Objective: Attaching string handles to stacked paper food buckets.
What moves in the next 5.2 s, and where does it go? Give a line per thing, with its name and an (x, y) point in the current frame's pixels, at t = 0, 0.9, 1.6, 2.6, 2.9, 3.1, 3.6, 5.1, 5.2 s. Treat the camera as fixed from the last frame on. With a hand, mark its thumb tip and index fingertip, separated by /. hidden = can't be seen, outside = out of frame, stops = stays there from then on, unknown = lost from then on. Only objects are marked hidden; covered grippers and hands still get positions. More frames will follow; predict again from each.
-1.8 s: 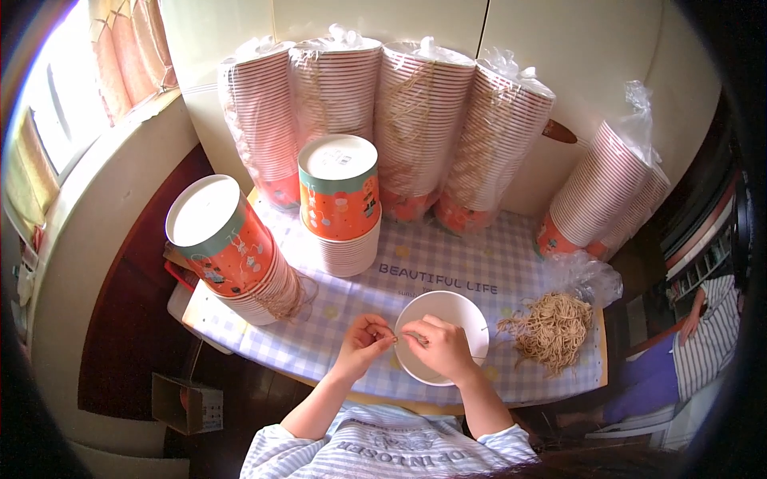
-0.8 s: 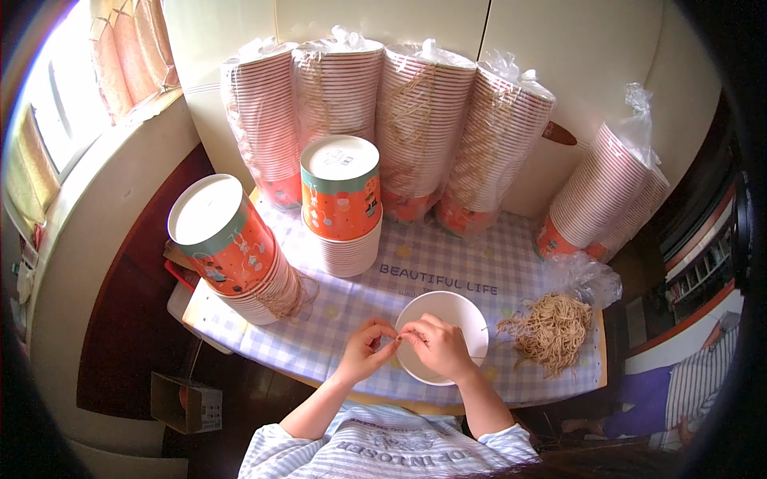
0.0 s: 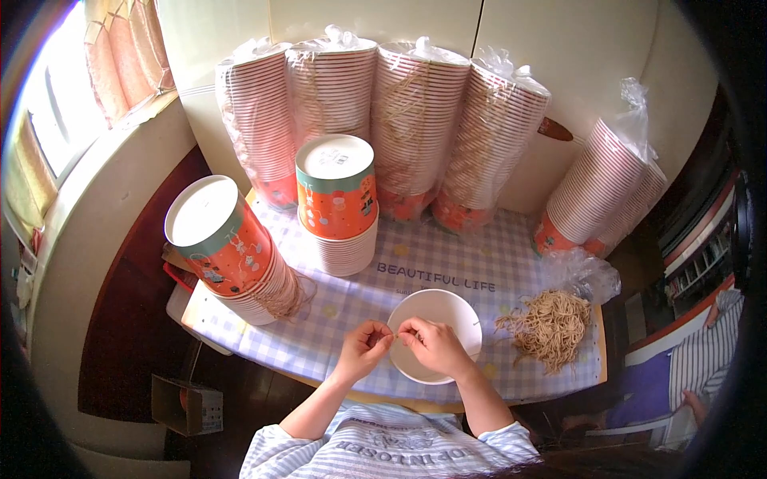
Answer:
orange paper bucket with green band: (435, 335) (434, 334) (432, 333) (435, 316) (437, 316) (437, 317) (436, 315) (391, 331) (388, 330)
tan twine string: (394, 335) (393, 335) (384, 368) (397, 363) (398, 363) (399, 366) (399, 367) (404, 337) (400, 336)
left hand: (390, 337)/(389, 335) (385, 332)/(385, 330) (372, 356)/(371, 355) (396, 363)/(399, 361) (391, 354)/(395, 352) (392, 344)/(396, 343) (395, 338)/(394, 340) (344, 329)/(346, 323) (337, 327)/(340, 321)
right hand: (403, 334)/(404, 331) (403, 341)/(403, 337) (392, 388)/(391, 384) (402, 380)/(400, 374) (403, 385)/(397, 379) (403, 389)/(396, 384) (405, 394)/(399, 388) (429, 372)/(435, 342) (427, 370)/(433, 343)

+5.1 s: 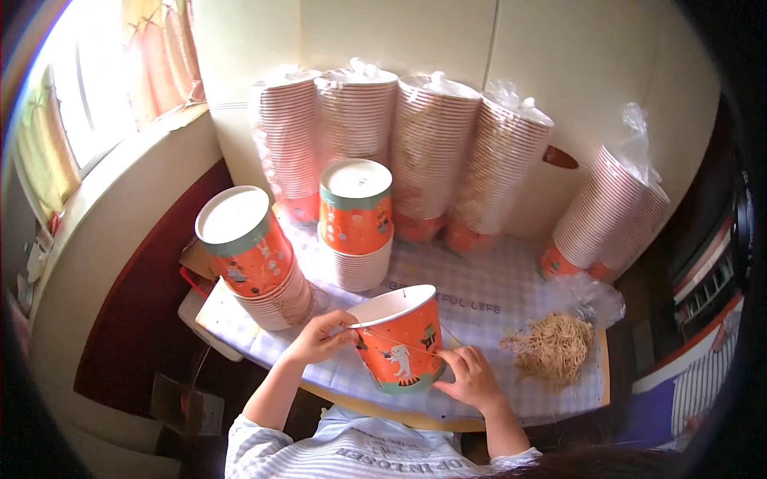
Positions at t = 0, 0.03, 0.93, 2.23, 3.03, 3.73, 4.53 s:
orange paper bucket with green band: (398, 340) (395, 339) (212, 200) (245, 237) stops
orange paper bucket with green band: (356, 207) (356, 207) (356, 207) (356, 207) (356, 207) (356, 214) (449, 237)
tan twine string: (410, 347) (406, 346) (271, 202) (289, 245) hidden hidden hidden
left hand: (355, 335)/(357, 330) (348, 333)/(351, 327) (230, 258)/(170, 200) (245, 278)/(208, 228) (242, 283)/(203, 249) (356, 291)/(354, 266) (372, 296)/(363, 272)
right hand: (432, 384)/(439, 354) (430, 382)/(437, 354) (260, 136)/(269, 126) (276, 261)/(283, 200) (307, 252)/(307, 228) (360, 206)/(366, 206) (510, 240)/(504, 237)

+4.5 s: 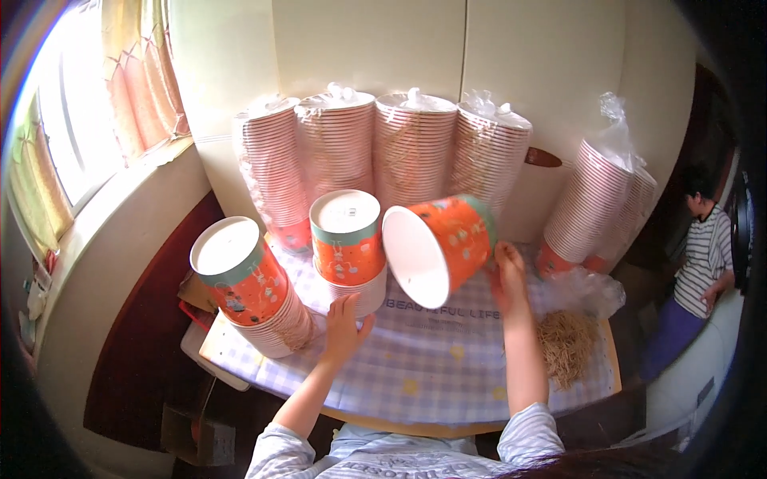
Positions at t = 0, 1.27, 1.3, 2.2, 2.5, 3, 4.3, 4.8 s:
orange paper bucket with green band: (439, 249) (439, 324) (440, 321) (426, 288) (429, 287) (432, 288) (426, 290) (426, 289)
tan twine string: hidden hidden hidden hidden hidden hidden (487, 333) (448, 318)
left hand: (370, 315)/(358, 292) (401, 329)/(397, 309) (403, 329)/(399, 309) (434, 330)/(433, 320) (436, 332)/(435, 322) stops
right hand: (499, 245)/(493, 243) (466, 334)/(472, 324) (464, 334)/(471, 326) (440, 331)/(445, 323) (443, 327)/(445, 322) (448, 325)/(451, 321) (487, 329)/(489, 328) (452, 316)/(453, 314)

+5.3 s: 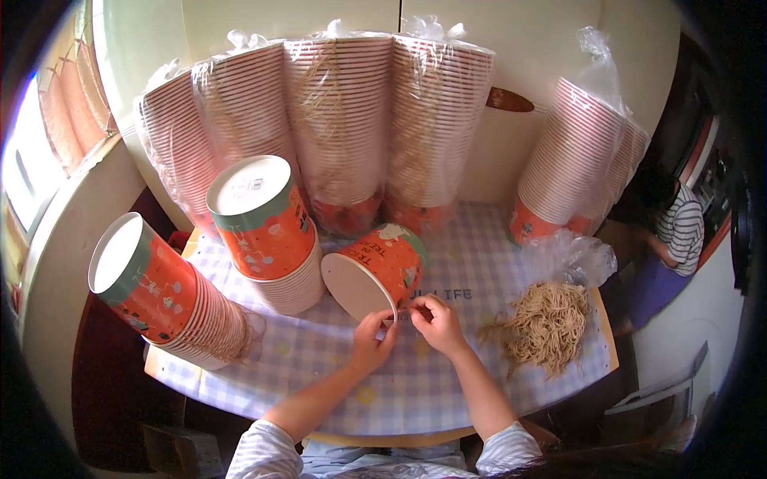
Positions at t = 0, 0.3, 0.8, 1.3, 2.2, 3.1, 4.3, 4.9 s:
orange paper bucket with green band: (373, 272) (373, 272) (374, 272) (375, 273) (366, 284) (363, 297) stops
tan twine string: (405, 309) (404, 310) (403, 311) (405, 310) (403, 307) (410, 300) (414, 292) (427, 297)
left hand: (395, 325)/(393, 313) (394, 325)/(392, 313) (395, 326)/(392, 311) (395, 325)/(393, 310) (403, 317)/(402, 307) (398, 295)/(399, 295) (420, 309)/(421, 294) (420, 306)/(415, 301)
right hand: (412, 311)/(413, 306) (411, 312)/(412, 306) (408, 313)/(409, 306) (408, 315)/(409, 307) (402, 311)/(410, 301) (416, 306)/(413, 297) (420, 298)/(414, 302) (434, 313)/(431, 298)

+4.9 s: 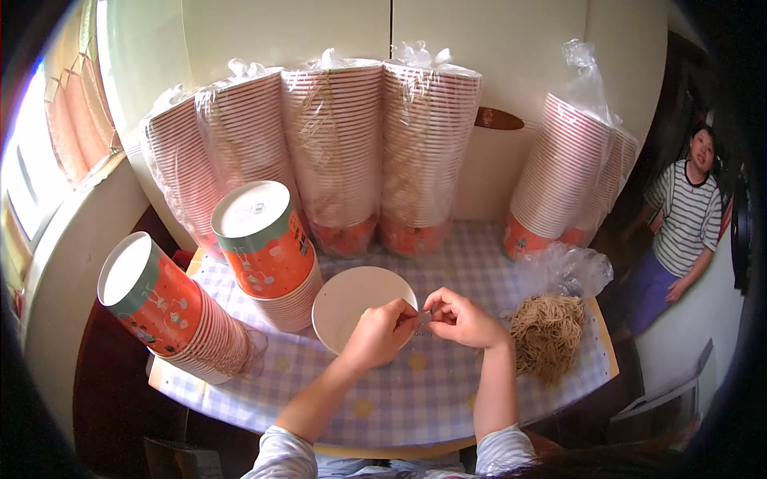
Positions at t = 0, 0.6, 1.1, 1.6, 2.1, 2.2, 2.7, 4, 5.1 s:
left hand: (416, 321)/(412, 316) (418, 318)/(412, 317) (424, 334)/(428, 333) (417, 324)/(419, 323) (413, 324)/(410, 322) (414, 326)/(409, 322) (414, 327)/(404, 316) (416, 337)/(410, 334) (415, 335)/(411, 324)
right hand: (429, 327)/(427, 313) (449, 320)/(449, 311) (435, 306)/(434, 303) (426, 331)/(434, 323) (426, 347)/(427, 339) (422, 352)/(422, 344) (420, 330)/(422, 323) stops

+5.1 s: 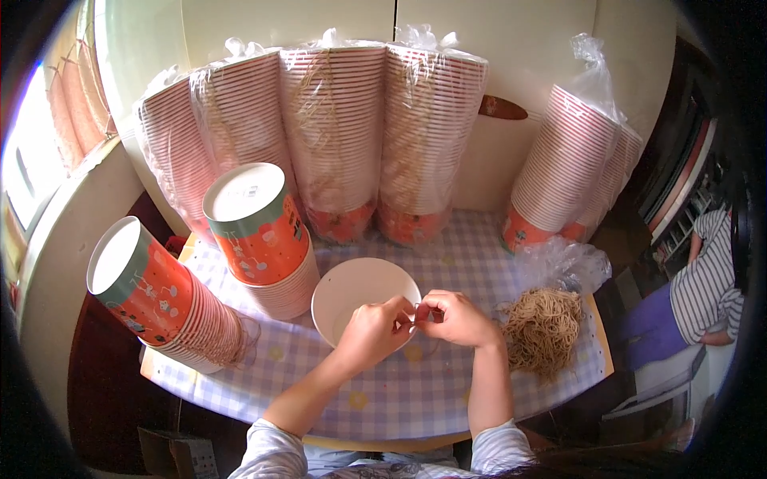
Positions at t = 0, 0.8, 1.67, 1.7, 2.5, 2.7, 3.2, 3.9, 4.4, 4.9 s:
left hand: (410, 327)/(407, 316) (409, 326)/(412, 303) (407, 325)/(403, 307) (407, 325)/(404, 307) (409, 331)/(406, 326) (407, 330)/(405, 326) (412, 331)/(409, 327) (410, 317)/(407, 314) (406, 315)/(401, 313) (409, 344)/(397, 325)
right hand: (421, 324)/(421, 317) (427, 327)/(426, 309) (418, 331)/(418, 319) (418, 330)/(418, 319) (426, 325)/(426, 317) (426, 326)/(425, 318) (426, 329)/(425, 321) (427, 327)/(425, 320) (428, 331)/(425, 324) (432, 316)/(436, 309)

